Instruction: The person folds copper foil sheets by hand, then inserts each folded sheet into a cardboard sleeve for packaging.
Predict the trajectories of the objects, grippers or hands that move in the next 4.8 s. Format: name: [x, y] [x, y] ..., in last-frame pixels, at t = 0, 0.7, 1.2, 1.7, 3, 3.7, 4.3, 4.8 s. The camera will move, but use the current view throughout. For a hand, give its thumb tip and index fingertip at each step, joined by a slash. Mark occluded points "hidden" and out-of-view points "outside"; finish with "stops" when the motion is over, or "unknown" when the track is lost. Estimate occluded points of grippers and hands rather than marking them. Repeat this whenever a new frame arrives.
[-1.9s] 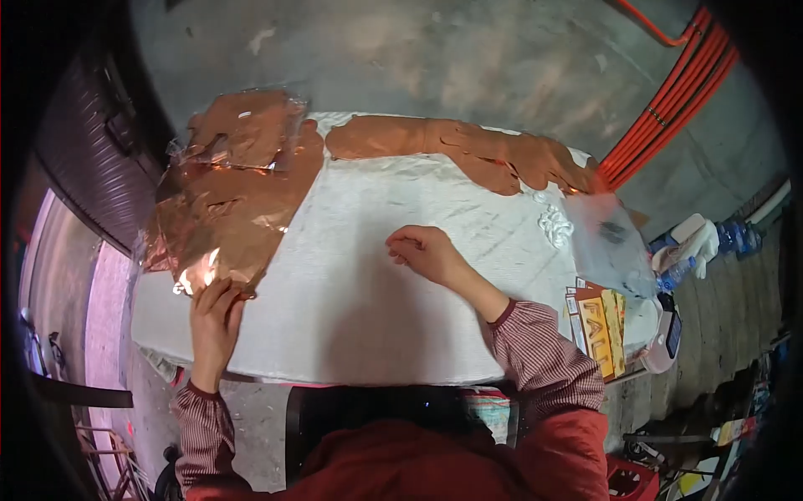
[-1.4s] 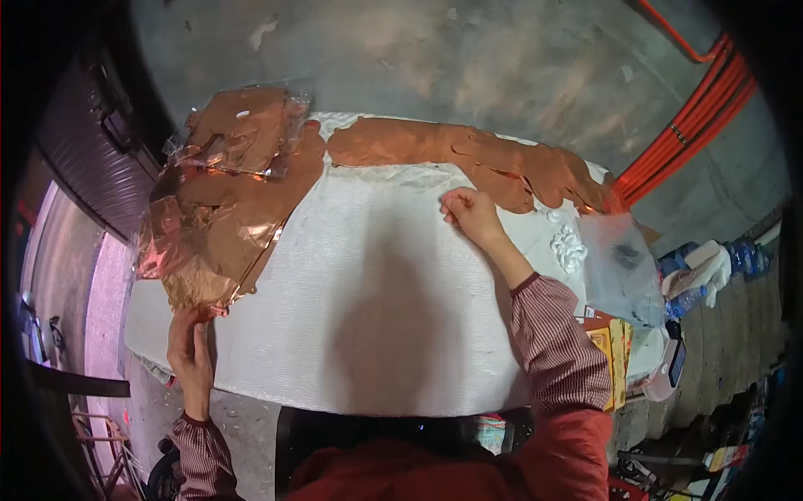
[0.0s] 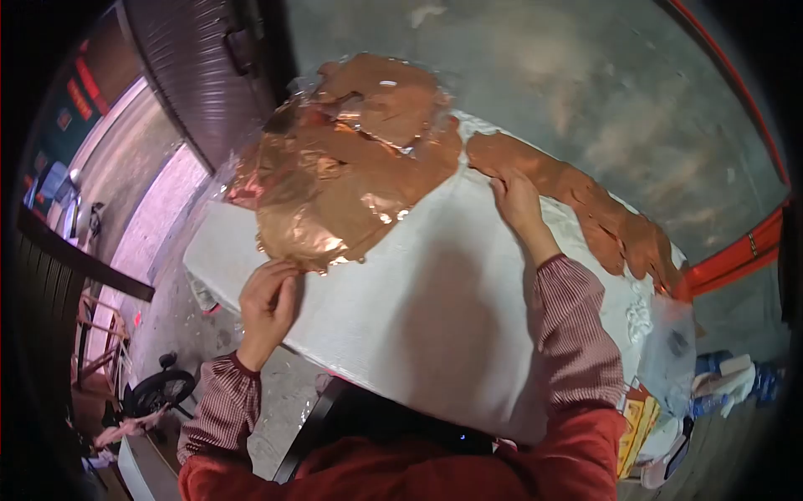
copper foil letter A balloon: [333, 203] [323, 208] [319, 213] [393, 262] [510, 289] [496, 294] [508, 293] [508, 291]
left hand: [290, 278]/[293, 273] [305, 287]/[301, 260] [308, 294]/[311, 276] [353, 234]/[351, 220] [483, 329]/[500, 272] [479, 268]/[478, 218] [477, 228]/[474, 190] [474, 287]/[488, 245]
right hand: [495, 180]/[497, 172] [340, 231]/[343, 213] [358, 204]/[355, 210] [468, 316]/[464, 313] [516, 371]/[524, 327] [541, 361]/[554, 322] [554, 344]/[566, 312] [552, 347]/[567, 313]

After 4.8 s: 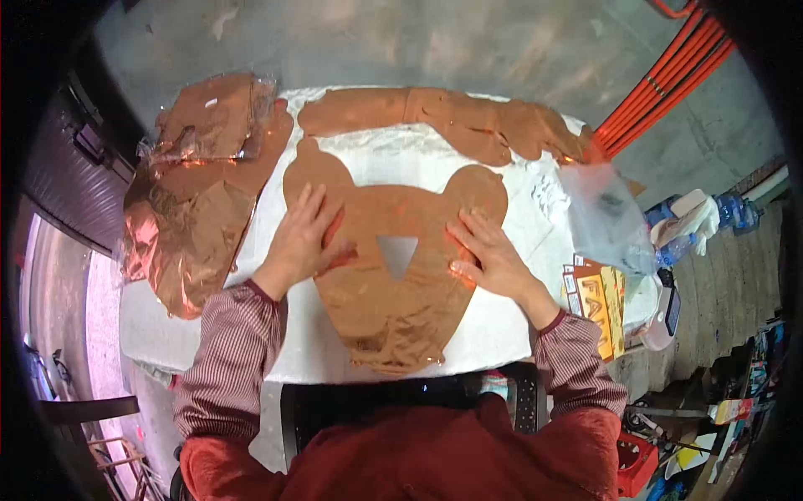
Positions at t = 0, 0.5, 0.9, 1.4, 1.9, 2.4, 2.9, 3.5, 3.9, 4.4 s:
copper foil letter A balloon: [395, 229] [379, 241] stops
wide rounded copper foil balloon: [370, 108] [370, 108] [358, 102] [350, 85] [348, 100] [346, 98] [342, 99] [364, 83] [404, 70] [347, 89]
right hand: [455, 264]/[454, 223] [377, 125]/[376, 116] [367, 115]/[377, 114] [373, 90]/[371, 79] [351, 118]/[354, 118] [350, 105]/[359, 107] [345, 105]/[352, 102] [381, 78]/[376, 83] [398, 42]/[403, 52] [405, 105]/[386, 91]

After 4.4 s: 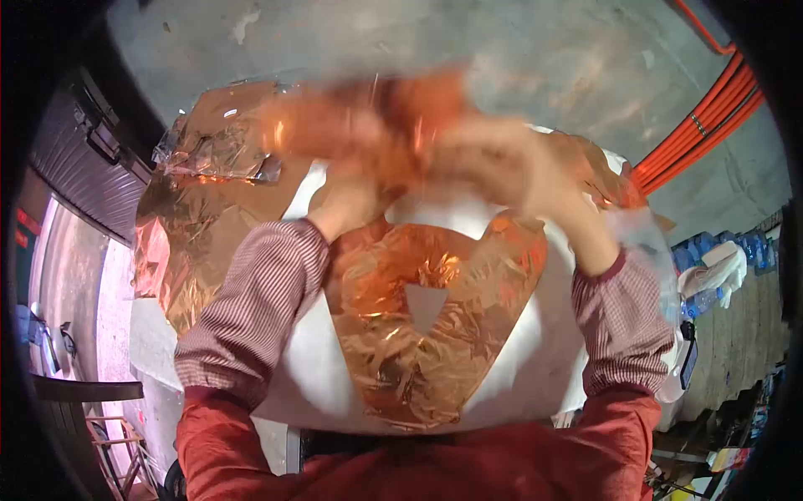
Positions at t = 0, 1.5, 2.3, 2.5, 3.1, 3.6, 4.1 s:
wide rounded copper foil balloon: [376, 125] [413, 343] [420, 304] [436, 316] [435, 311] [429, 313] [428, 308]
left hand: [399, 193]/[395, 166] [338, 338]/[346, 293] [343, 252]/[351, 233] [363, 282]/[353, 244] [379, 325]/[375, 286] [345, 333]/[338, 289] [356, 308]/[350, 265]
right hand: [448, 165]/[425, 143] [413, 414]/[392, 403] [424, 390]/[401, 379] [422, 422]/[409, 411] [444, 330]/[442, 298] [425, 354]/[421, 313] [412, 350]/[405, 309]

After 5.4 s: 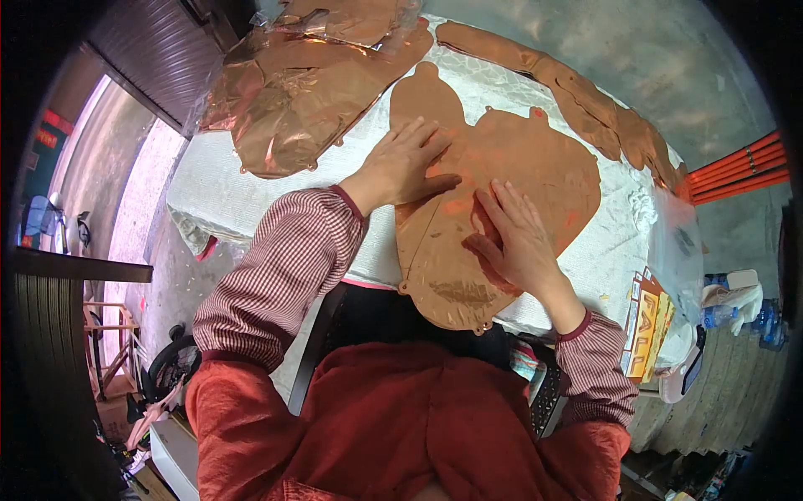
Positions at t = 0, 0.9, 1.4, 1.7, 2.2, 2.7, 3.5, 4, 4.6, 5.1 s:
lobed copper foil balloon with stem: [611, 125] [611, 125] [611, 125] [625, 130] [626, 132] [622, 131] [619, 125] [700, 151] [573, 120] [516, 193]
left hand: [453, 182]/[446, 138] [468, 185]/[476, 139] stops

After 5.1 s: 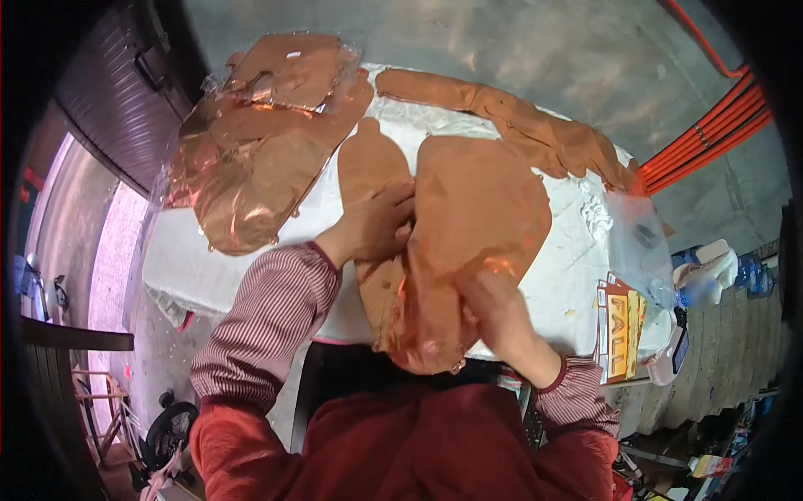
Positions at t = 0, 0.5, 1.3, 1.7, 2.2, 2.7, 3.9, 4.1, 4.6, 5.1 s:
wide rounded copper foil balloon: [453, 246] [453, 246] [453, 246] [453, 246] [453, 246] [453, 246] [459, 170] [469, 155] [468, 172] [462, 169]
lobed copper foil balloon with stem: [467, 238] [456, 256] [459, 259] [457, 260] [453, 268] [447, 276] [431, 274] stops
right hand: [469, 307]/[457, 281] [461, 339]/[451, 310] [464, 342]/[450, 320] [464, 339]/[450, 319] [493, 329]/[495, 302] [527, 316]/[527, 297] [499, 193]/[497, 177] [454, 196]/[472, 171] [448, 302]/[464, 262] [471, 213]/[488, 187]

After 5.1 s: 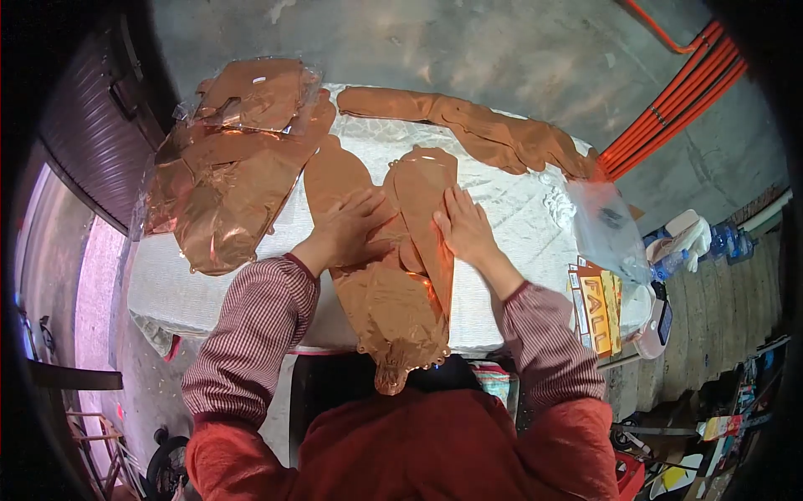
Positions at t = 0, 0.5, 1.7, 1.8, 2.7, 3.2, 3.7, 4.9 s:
lobed copper foil balloon with stem: [401, 282] [400, 283] [425, 293] [425, 293] [424, 293] [423, 294] [421, 293] hidden
left hand: [386, 248]/[391, 209] [389, 249]/[389, 210] [398, 250]/[393, 211] [398, 251]/[393, 209] [399, 260]/[395, 212] unknown
right hand: [436, 215]/[450, 190] [430, 241]/[445, 210] [467, 318]/[480, 286] [468, 318]/[481, 286] [438, 383]/[428, 352] [453, 357]/[479, 302] [448, 313]/[463, 263] unknown

